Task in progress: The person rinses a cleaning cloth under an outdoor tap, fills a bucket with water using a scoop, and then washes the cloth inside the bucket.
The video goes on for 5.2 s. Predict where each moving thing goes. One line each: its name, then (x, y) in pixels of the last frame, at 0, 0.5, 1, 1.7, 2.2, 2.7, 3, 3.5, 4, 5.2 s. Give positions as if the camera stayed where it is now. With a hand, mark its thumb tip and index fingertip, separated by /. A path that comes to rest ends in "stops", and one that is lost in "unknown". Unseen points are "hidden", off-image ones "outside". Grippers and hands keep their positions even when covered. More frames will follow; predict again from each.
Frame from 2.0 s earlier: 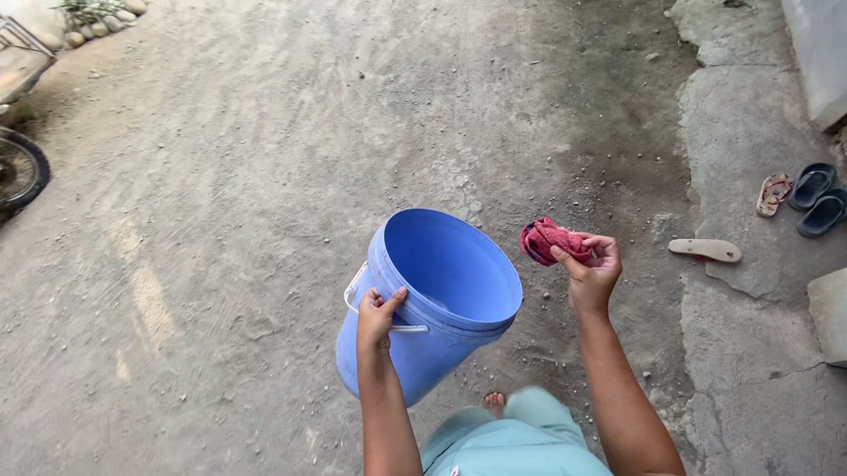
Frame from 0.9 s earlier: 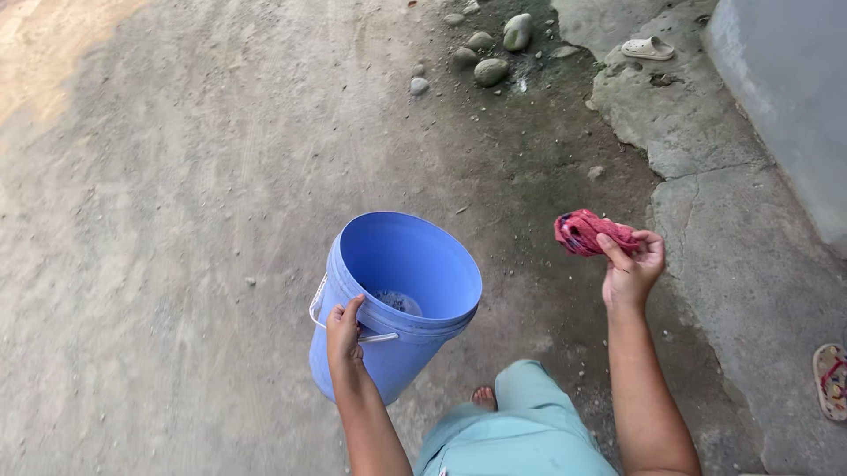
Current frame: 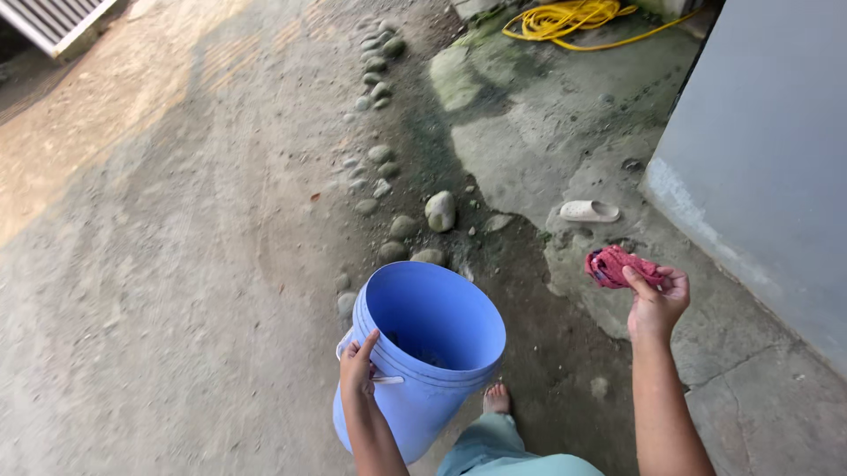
large blue plastic bucket: (418, 354) (439, 144) (471, 59) outside outside outside (633, 9) (623, 24) (627, 17) (627, 17)
red cleaning cloth: (619, 268) (619, 109) outside outside outside outside (641, 17) (642, 24) outside outside
left hand: (375, 330)/(368, 344) (410, 129)/(403, 139) (451, 37)/(441, 47) outside outside outside (598, 5)/(599, 10) (589, 25)/(585, 34) outside outside
right hand: (632, 271)/(659, 271) (623, 107)/(644, 104) outside outside outside outside (646, 14)/(651, 16) (648, 21)/(653, 24) outside outside

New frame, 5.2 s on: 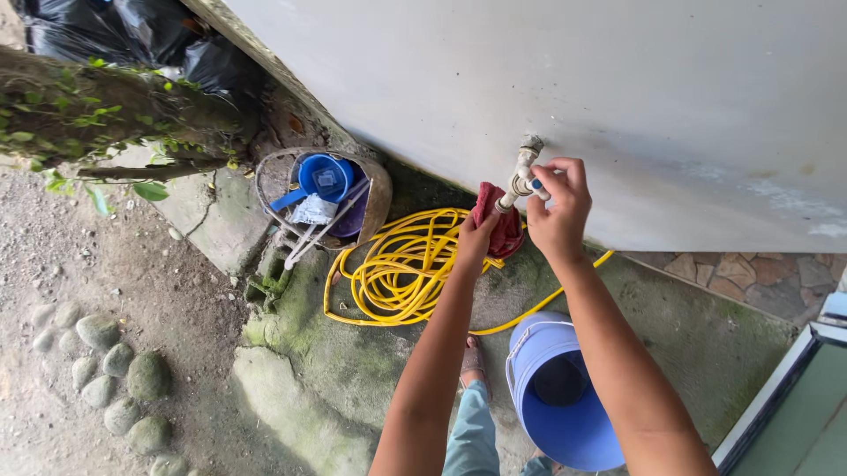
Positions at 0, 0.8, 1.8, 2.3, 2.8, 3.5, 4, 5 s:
red cleaning cloth: (498, 221) (497, 218) (485, 225) (490, 232) (480, 219) (471, 233) (481, 226) (482, 236)
left hand: (495, 213)/(495, 207) (499, 200)/(501, 204) (478, 224)/(470, 230) (481, 216)/(493, 218) (470, 216)/(485, 223) (468, 232)/(464, 234) (463, 218)/(479, 215) (472, 218)/(478, 219)
right hand: (540, 190)/(532, 168) (534, 198)/(533, 167) (486, 219)/(495, 224) (481, 225)/(490, 225) (472, 226)/(503, 220) (490, 215)/(488, 223) (471, 231)/(475, 224) (475, 227)/(475, 220)

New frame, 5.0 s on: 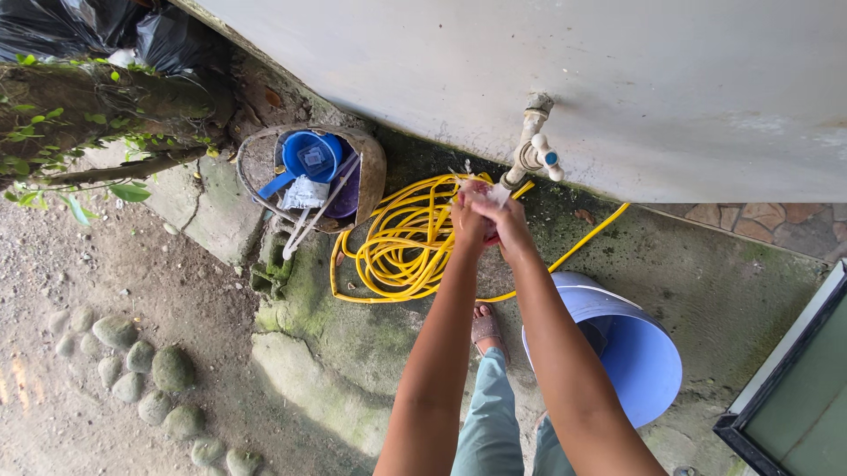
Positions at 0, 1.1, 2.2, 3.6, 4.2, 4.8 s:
left hand: (472, 191)/(479, 191) (460, 187)/(480, 193) (501, 224)/(480, 198) (464, 193)/(462, 215) (471, 198)/(475, 204) (459, 192)/(476, 208)
right hand: (476, 205)/(475, 196) (489, 196)/(482, 201) (507, 201)/(497, 198) (487, 200)/(498, 199) (483, 207)/(496, 194) (489, 192)/(492, 198)

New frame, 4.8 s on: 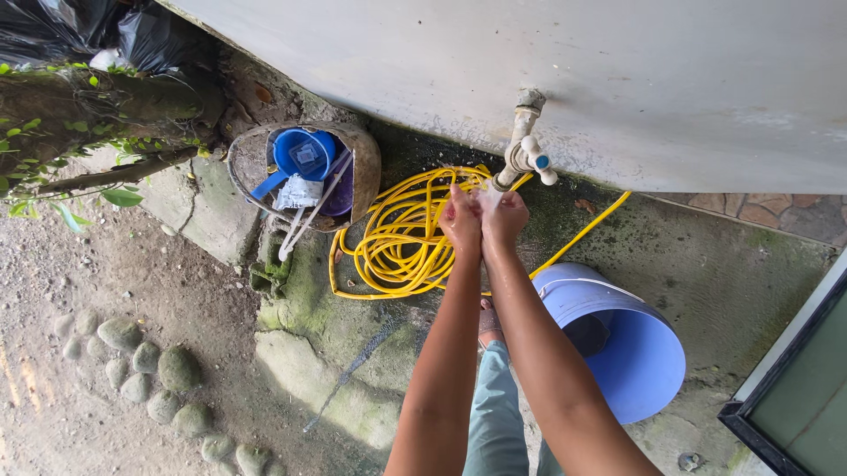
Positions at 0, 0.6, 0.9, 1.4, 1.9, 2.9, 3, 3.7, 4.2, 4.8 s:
red cleaning cloth: (476, 208) (476, 205) (464, 211) (480, 202) (473, 202) (522, 239) (523, 243) (730, 347) outside outside
left hand: (454, 188)/(473, 204) (468, 182)/(471, 183) (482, 200)/(476, 203) (457, 187)/(474, 189) (469, 175)/(482, 191) (517, 196)/(519, 223) (507, 195)/(515, 226) (803, 410)/(801, 406) outside unknown
right hand: (486, 188)/(488, 194) (496, 181)/(488, 175) (493, 182)/(495, 184) (463, 189)/(478, 199) (461, 204)/(478, 226) (520, 275)/(512, 269) (522, 298)/(525, 296) (831, 445)/outside outside unknown

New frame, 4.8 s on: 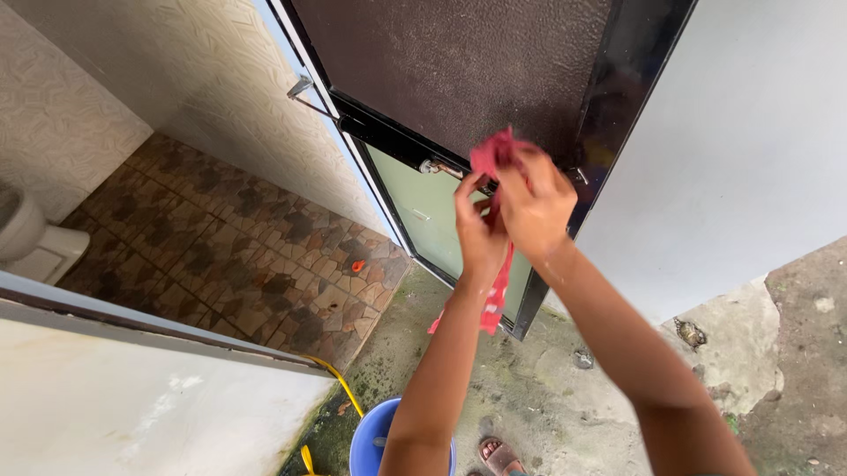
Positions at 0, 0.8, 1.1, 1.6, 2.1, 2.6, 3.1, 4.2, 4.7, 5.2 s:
large blue plastic bucket: (390, 443) (390, 443) (390, 443) (390, 443) (420, 429) outside outside outside outside outside
red cleaning cloth: (499, 198) (491, 245) (513, 244) (513, 244) hidden hidden hidden hidden hidden hidden
beige plastic water scoop: (429, 436) (429, 436) (429, 436) (429, 436) (429, 436) outside outside outside outside outside
left hand: (512, 208)/(482, 177) (517, 208)/(512, 194) (471, 265)/(449, 243) (416, 460)/(406, 471) outside outside outside outside outside outside
right hand: (506, 176)/(503, 162) (516, 222)/(523, 211) (512, 253)/(520, 258) (430, 373)/(426, 366) (440, 446)/(432, 448) outside outside outside outside outside

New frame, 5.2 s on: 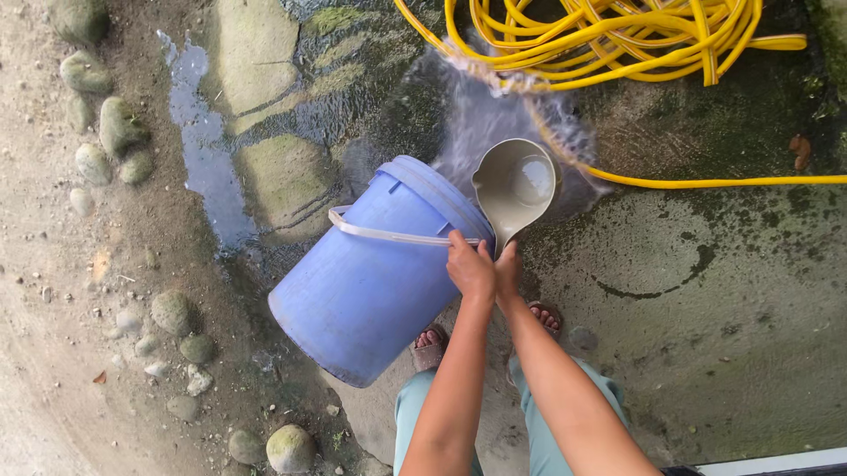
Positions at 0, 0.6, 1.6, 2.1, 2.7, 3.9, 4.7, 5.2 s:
large blue plastic bucket: (380, 272) (369, 251) (663, 83) outside outside outside outside outside
beige plastic water scoop: (515, 185) (503, 163) outside outside outside outside outside outside
left hand: (483, 242)/(458, 237) (480, 229)/(459, 223) (573, 184)/(530, 167) (655, 89)/(615, 78) (700, 55)/(655, 45) outside/(699, 23) (784, 28)/(676, 29) outside
right hand: (480, 245)/(500, 246) (475, 229)/(490, 232) outside outside outside outside outside outside

